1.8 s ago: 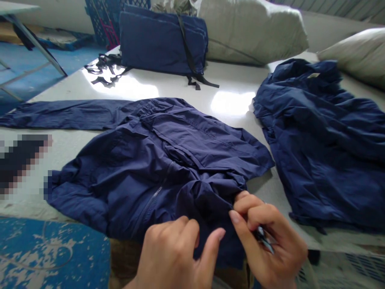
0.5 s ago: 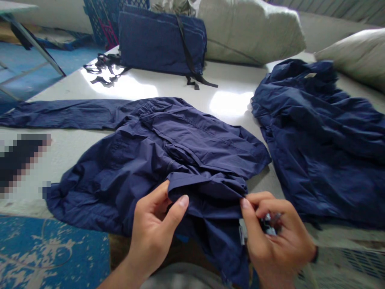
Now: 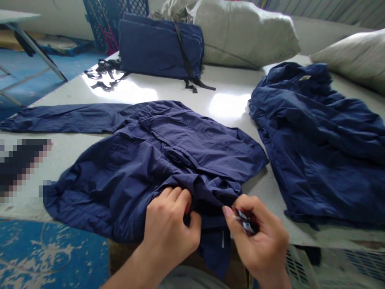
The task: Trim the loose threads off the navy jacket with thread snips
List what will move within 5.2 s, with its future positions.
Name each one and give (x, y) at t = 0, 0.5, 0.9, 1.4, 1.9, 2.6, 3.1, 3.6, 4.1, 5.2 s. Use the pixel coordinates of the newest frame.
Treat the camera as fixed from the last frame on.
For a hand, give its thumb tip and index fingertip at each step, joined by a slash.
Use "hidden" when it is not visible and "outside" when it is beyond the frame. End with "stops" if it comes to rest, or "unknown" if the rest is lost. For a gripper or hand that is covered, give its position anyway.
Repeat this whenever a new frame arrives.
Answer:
navy zip jacket: (170, 165) (164, 143) (165, 132) (168, 138) (167, 140) (168, 143) (168, 144) stops
metal thread snips: (244, 222) (233, 168) (225, 174) (245, 180) (259, 184) (255, 194) (245, 188) (242, 193) (245, 197) (266, 208)
left hand: (187, 207)/(189, 215) (183, 172)/(187, 166) (181, 173)/(189, 164) (162, 184)/(169, 185) (155, 188)/(167, 182) (169, 191)/(173, 181) (167, 165)/(155, 184) (170, 159)/(167, 168) (168, 155)/(163, 173) (217, 217)/(213, 207)
right hand: (225, 208)/(234, 220) (221, 160)/(216, 157) (202, 180)/(211, 172) (231, 177)/(230, 179) (241, 185)/(237, 185) (245, 195)/(239, 202) (233, 187)/(231, 197) (230, 200)/(229, 202) (233, 203)/(233, 207) (240, 201)/(239, 196)

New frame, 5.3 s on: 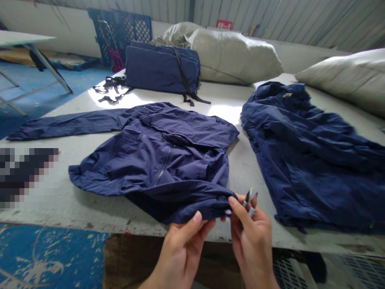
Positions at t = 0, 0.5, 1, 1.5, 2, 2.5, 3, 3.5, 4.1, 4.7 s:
navy zip jacket: (167, 156) (169, 155) (167, 154) (164, 157) (167, 155) (163, 154) (164, 157) (171, 159) (172, 162) (170, 162)
metal thread snips: (250, 204) (237, 198) (238, 204) (220, 202) (222, 195) (218, 202) (241, 191) (263, 187) (267, 201) (252, 200)
left hand: (203, 213)/(199, 207) (192, 199)/(198, 197) (184, 202)/(185, 196) (168, 209)/(170, 209) (154, 198)/(157, 205) (156, 198)/(161, 187) (171, 217)/(181, 215) (175, 213)/(179, 208) (211, 239)/(207, 203) (197, 231)/(197, 197)
right hand: (229, 198)/(230, 197) (227, 191)/(225, 205) (228, 198)/(226, 205) (193, 217)/(201, 211) (204, 200)/(211, 211) (209, 196)/(211, 199) (230, 182)/(232, 196) (248, 182)/(251, 195) (248, 194)/(250, 205) (236, 192)/(237, 201)

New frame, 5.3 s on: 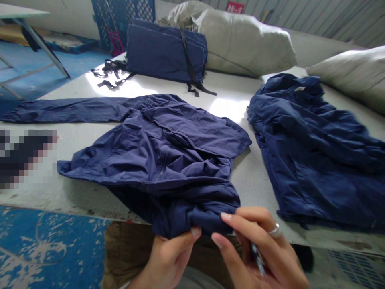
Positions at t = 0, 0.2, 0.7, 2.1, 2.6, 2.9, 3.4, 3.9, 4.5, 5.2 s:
navy zip jacket: (168, 155) (168, 155) (169, 153) (166, 152) (164, 151) (173, 149) (183, 150) (191, 152) (192, 151) (199, 154)
metal thread snips: (257, 257) (256, 254) (270, 245) (239, 215) (260, 195) (292, 194) (289, 208) (234, 218) (291, 210) (236, 218)
left hand: (197, 227)/(187, 200) (200, 226)/(192, 196) (205, 205)/(194, 179) (179, 180)/(210, 185) (186, 191)/(200, 192) (161, 184)/(160, 188) (167, 193)/(163, 192) (206, 210)/(212, 216) (152, 193)/(148, 195) (170, 210)/(178, 209)
right hand: (223, 226)/(226, 219) (224, 221)/(220, 220) (236, 219)/(237, 226) (220, 207)/(217, 220) (237, 188)/(246, 197) (269, 188)/(282, 198) (251, 192)/(271, 202) (210, 212)/(212, 223) (249, 190)/(269, 204) (204, 208)/(219, 219)

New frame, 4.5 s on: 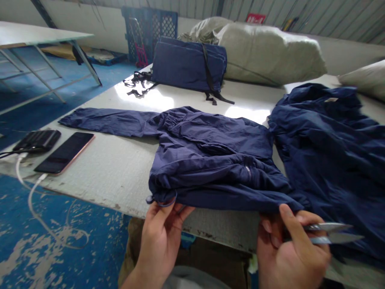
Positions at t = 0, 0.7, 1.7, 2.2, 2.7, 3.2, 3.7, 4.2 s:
navy zip jacket: (214, 159) (221, 163) (220, 163) (220, 164) (220, 165) (220, 165) (220, 166) (219, 169)
metal thread snips: (325, 234) (259, 234) (277, 234) (263, 232) (253, 229) (251, 229) (252, 232) (248, 237)
left hand: (176, 196)/(171, 197) (194, 214)/(200, 214) (178, 196)/(178, 201) (170, 193)/(175, 200) (173, 199)/(175, 202) (189, 212)/(180, 206) (179, 199)/(167, 209) (172, 190)/(162, 203)
right hand: (274, 205)/(297, 224) (224, 217)/(239, 231) (234, 212)/(253, 231) (227, 212)/(245, 231) (224, 211)/(241, 228) (222, 211)/(239, 230) (223, 214)/(240, 233) (221, 218)/(237, 238)

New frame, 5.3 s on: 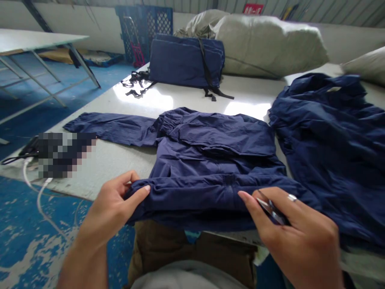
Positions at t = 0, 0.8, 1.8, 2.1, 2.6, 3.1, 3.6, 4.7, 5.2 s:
navy zip jacket: (215, 167) (216, 168) (210, 164) (211, 163) (210, 162) (211, 159) (212, 159) (208, 162) (207, 162)
metal thread snips: (271, 210) (249, 166) (240, 167) (241, 161) (243, 151) (244, 147) (244, 149) stops
left hand: (155, 188)/(139, 193) (203, 179)/(213, 169) (209, 153)/(212, 153) (200, 158)/(206, 157) (197, 184)/(214, 147) (199, 219)/(205, 192) (212, 172)/(205, 176) (233, 230)/(230, 230) unknown
right hand: (243, 192)/(249, 200) (242, 163)/(239, 163) (229, 169)/(224, 169) (227, 164)/(227, 167) (230, 153)/(230, 158) (232, 149)/(231, 153) (232, 150)/(231, 154) (232, 151)/(232, 157) (232, 151)/(231, 157)

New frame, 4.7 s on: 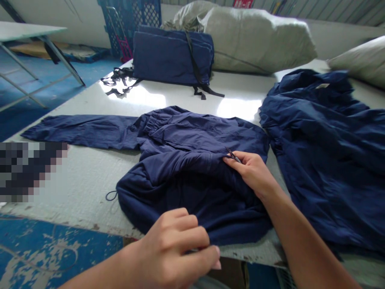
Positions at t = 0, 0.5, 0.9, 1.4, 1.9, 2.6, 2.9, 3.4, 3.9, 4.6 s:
metal thread snips: (235, 157) (235, 157) (234, 158) (234, 158) (236, 160) (224, 164) (229, 162) (241, 159) (264, 194) (286, 211)
right hand: (221, 158)/(221, 163) (220, 158)/(221, 163) (221, 158)/(220, 163) (221, 159)/(221, 163) (222, 157)/(222, 160) (214, 165)/(215, 161) (220, 160)/(219, 161) (234, 155)/(233, 150) (247, 190)/(248, 181) (272, 207)/(265, 195)

